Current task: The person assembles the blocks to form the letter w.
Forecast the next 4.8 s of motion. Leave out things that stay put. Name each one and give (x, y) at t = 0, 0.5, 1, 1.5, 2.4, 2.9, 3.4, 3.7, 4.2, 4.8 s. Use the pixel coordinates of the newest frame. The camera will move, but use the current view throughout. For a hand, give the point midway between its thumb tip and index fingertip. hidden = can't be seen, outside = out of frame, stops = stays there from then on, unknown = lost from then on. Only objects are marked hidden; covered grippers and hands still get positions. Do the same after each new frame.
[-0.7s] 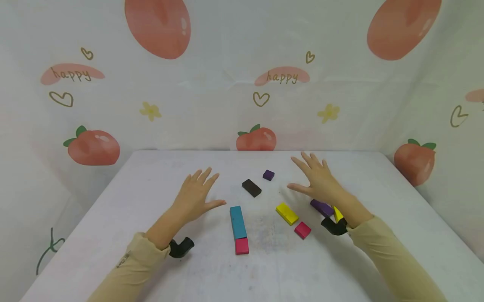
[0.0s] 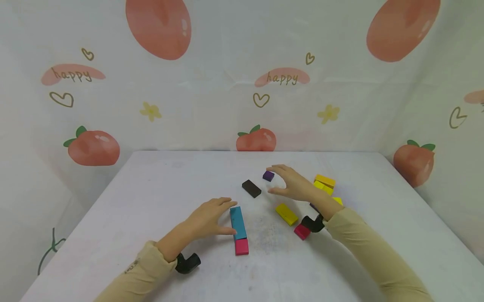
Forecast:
long blue block: (238, 222) (238, 222) (238, 222) (239, 222) (238, 221) (230, 216) (219, 207) stops
dark brown block: (252, 188) (252, 188) (252, 188) (250, 187) (250, 187) (250, 187) (250, 187) (250, 187) (250, 188) (234, 184)
left hand: (234, 220) (236, 227) (236, 226) (236, 226) (236, 226) (228, 217) (216, 210) (213, 211) stops
right hand: (266, 181) (254, 185) (246, 189) (244, 189) (245, 190) (245, 190) (245, 190) (245, 190) (245, 190) (230, 187)

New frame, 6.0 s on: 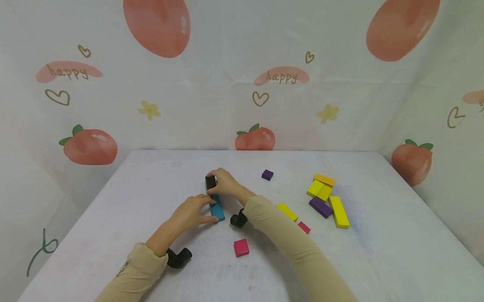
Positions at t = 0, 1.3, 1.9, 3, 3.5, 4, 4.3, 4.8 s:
pink square block: (241, 247) (241, 247) (241, 247) (241, 247) (241, 248) (241, 242) (238, 236) (234, 228)
right hand: (203, 185) (205, 186) (219, 183) (242, 240) (241, 249) (241, 244) (239, 238) (233, 230)

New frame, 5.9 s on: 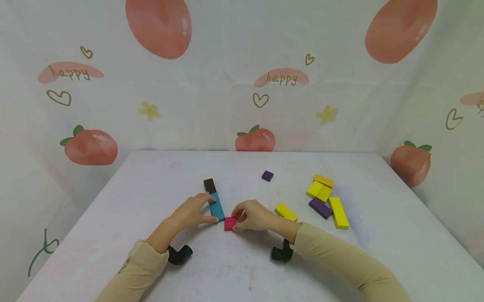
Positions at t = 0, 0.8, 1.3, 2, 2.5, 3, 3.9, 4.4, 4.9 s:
yellow rectangular block: (286, 212) (286, 212) (286, 212) (285, 215) (286, 215) (282, 206) (258, 200) (249, 202) (244, 205)
right hand: (230, 226) (239, 216) (272, 206) (284, 216) (284, 216) (279, 207) (255, 203) (244, 205) (239, 206)

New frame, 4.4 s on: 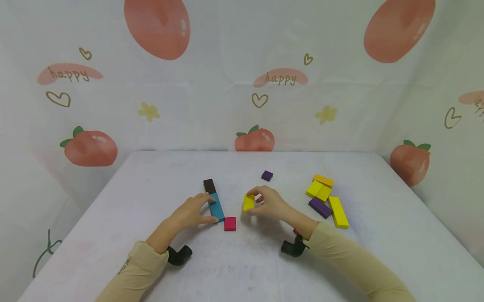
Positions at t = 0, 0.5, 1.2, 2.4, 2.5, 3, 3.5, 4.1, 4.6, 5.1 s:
yellow rectangular block: (249, 202) (244, 205) (242, 207) stops
right hand: (244, 205) (239, 206) (237, 209) (239, 212) (239, 212) (246, 204) (276, 193) (308, 200) (317, 210) (316, 210)

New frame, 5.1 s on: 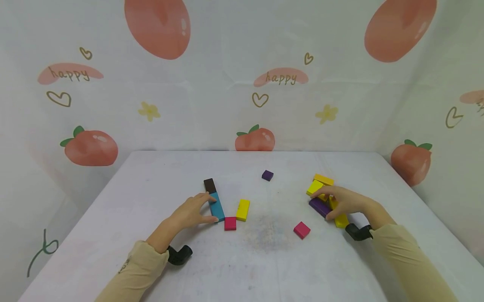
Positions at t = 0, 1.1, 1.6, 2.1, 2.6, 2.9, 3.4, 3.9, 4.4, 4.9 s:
purple rectangular block: (320, 207) (298, 197) (288, 195) (275, 192) (263, 188) (257, 186) (251, 186) (247, 187) stops
right hand: (317, 210) (295, 199) (283, 197) (270, 194) (257, 191) (251, 189) (243, 189) (240, 190) (241, 191) (245, 190)

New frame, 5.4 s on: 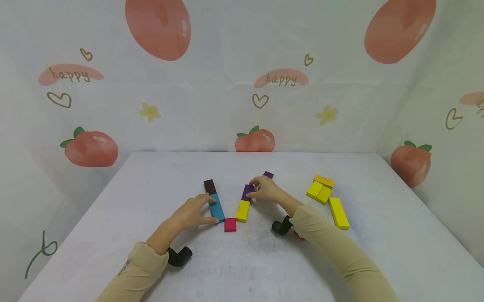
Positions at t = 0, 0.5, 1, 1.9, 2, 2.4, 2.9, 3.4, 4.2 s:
small purple square block: (268, 174) (268, 174) (268, 174) (267, 176) (267, 176) (267, 176) (268, 176) (263, 181) (259, 183)
right hand: (246, 191) (245, 192) (255, 181) (268, 177) (268, 177) (268, 177) (269, 177) (264, 181) (260, 184)

